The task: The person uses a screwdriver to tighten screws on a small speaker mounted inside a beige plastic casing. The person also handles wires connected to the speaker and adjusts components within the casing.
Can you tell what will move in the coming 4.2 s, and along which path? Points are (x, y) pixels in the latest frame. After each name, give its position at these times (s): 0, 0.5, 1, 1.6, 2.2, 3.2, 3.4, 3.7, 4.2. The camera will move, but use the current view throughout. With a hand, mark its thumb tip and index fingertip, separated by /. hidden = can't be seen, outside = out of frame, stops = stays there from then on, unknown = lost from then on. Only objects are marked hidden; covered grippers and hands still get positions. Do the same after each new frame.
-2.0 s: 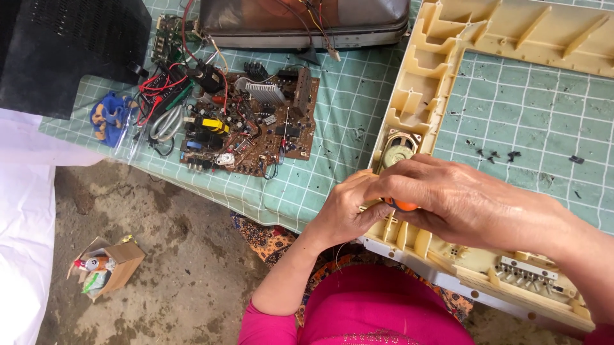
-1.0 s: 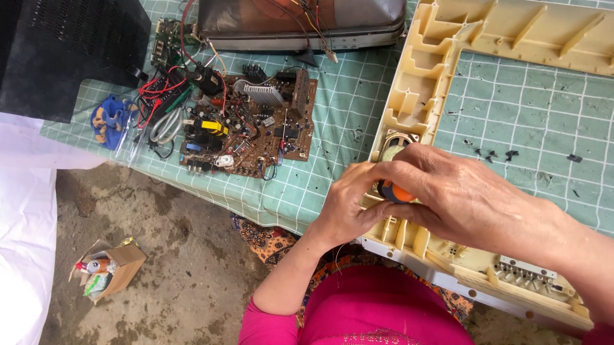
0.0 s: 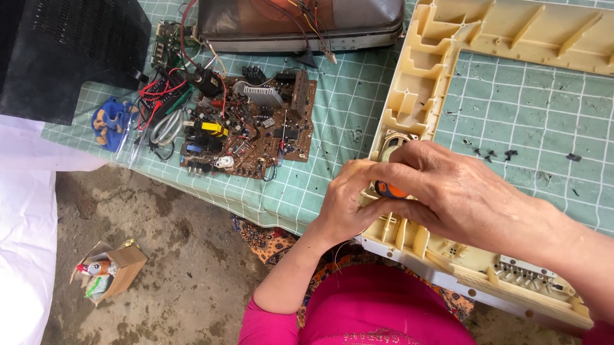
blue and orange screwdriver: (387, 189) (389, 186) (387, 188) (389, 186) (391, 187) (396, 193) (395, 187) (397, 189) (400, 188)
left hand: (399, 201)/(389, 170) (394, 200)/(391, 175) (392, 199)/(393, 171) (396, 198)/(391, 163) (400, 201)/(393, 166) (402, 197)/(397, 186) (402, 201)/(397, 167) (398, 197)/(396, 179) (403, 203)/(402, 172)
right hand: (385, 208)/(369, 174) (384, 207)/(368, 173) (389, 204)/(369, 173) (386, 213)/(372, 172) (387, 208)/(377, 172) (407, 204)/(369, 182) (386, 210)/(376, 171) (401, 208)/(370, 170) (385, 209)/(376, 159)

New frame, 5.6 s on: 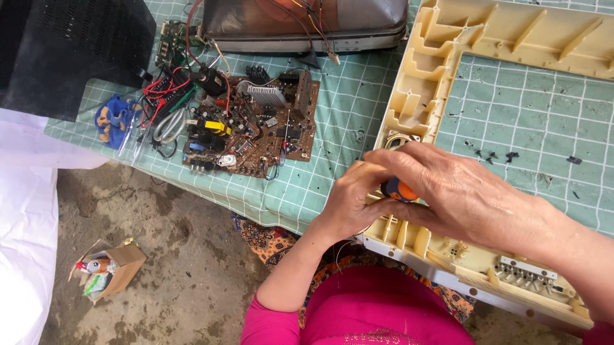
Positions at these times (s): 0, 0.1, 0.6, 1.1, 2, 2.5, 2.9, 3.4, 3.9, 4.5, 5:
blue and orange screwdriver: (396, 189) (397, 189) (397, 191) (400, 191) (407, 192) (425, 189) (433, 187) (425, 186) (430, 189) (431, 197) (433, 190)
left hand: (403, 202)/(400, 175) (401, 203)/(400, 175) (402, 206)/(388, 191) (400, 204)/(399, 181) (410, 202)/(393, 179) (400, 201)/(407, 177) (404, 210)/(409, 173) (411, 204)/(415, 175) (410, 202)/(418, 182) (418, 207)/(414, 182) (411, 205)/(420, 179)
right hand: (384, 215)/(367, 160) (389, 213)/(371, 159) (401, 215)/(365, 162) (392, 214)/(370, 166) (399, 217)/(397, 181) (424, 209)/(423, 171) (423, 213)/(434, 163) (429, 211)/(434, 167) (434, 213)/(431, 174) (427, 212)/(427, 179) (442, 209)/(432, 174)

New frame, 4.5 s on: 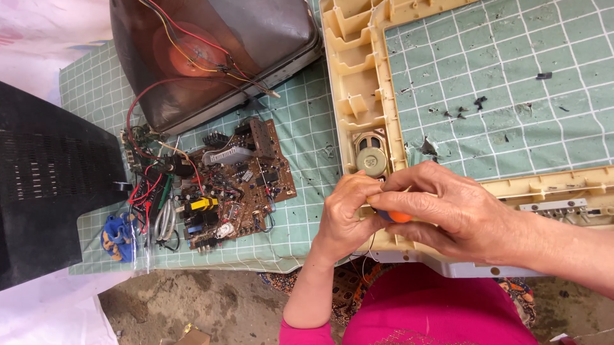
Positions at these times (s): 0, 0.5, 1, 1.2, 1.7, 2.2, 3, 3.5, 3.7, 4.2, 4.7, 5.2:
blue and orange screwdriver: (391, 214) (387, 208) (387, 214) (389, 211) (395, 209) (395, 203) (443, 177) (465, 174) (467, 175) (461, 177) (555, 159) outside
left hand: (395, 215)/(382, 191) (391, 212)/(385, 186) (389, 216)/(387, 196) (397, 217)/(384, 193) (391, 213)/(385, 190) (387, 212)/(386, 186) (362, 195)/(360, 196) (357, 196)/(361, 202) (357, 202)/(362, 202) (363, 196)/(364, 201) (376, 181)/(373, 183) (449, 133)/(441, 132)
right hand: (396, 228)/(378, 199) (407, 221)/(377, 195) (406, 228)/(377, 200) (396, 232)/(376, 192) (405, 222)/(377, 194) (401, 223)/(386, 181) (445, 195)/(467, 145) (449, 189)/(467, 140) (449, 186)/(465, 141) (449, 179)/(458, 140) (521, 163)/(564, 104) outside

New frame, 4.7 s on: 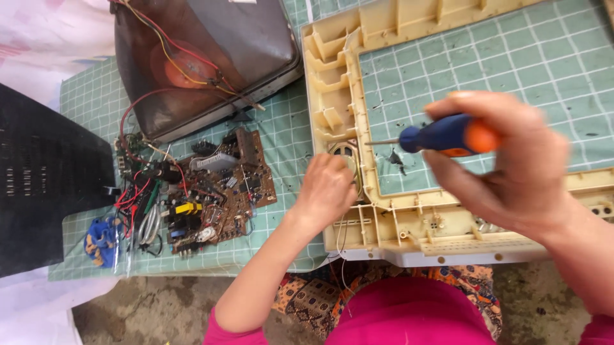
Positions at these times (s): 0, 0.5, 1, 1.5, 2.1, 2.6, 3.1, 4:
blue and orange screwdriver: (436, 137) (602, 103) (612, 102) (499, 109) (468, 127) (475, 129) (476, 136) (476, 136)
left hand: (344, 183)/(342, 185) (415, 145)/(409, 144) (412, 132)/(412, 141) (358, 200)/(352, 188) (362, 216)/(354, 198) (361, 216)/(353, 197) (345, 195)/(341, 177) (357, 175)/(338, 146)
right hand: (435, 151)/(454, 102) (584, 123)/outside (572, 124)/outside (515, 148)/(469, 140) (482, 165)/(464, 168) (485, 164)/(460, 155) (484, 147)/(470, 126) (475, 170)/(463, 151)

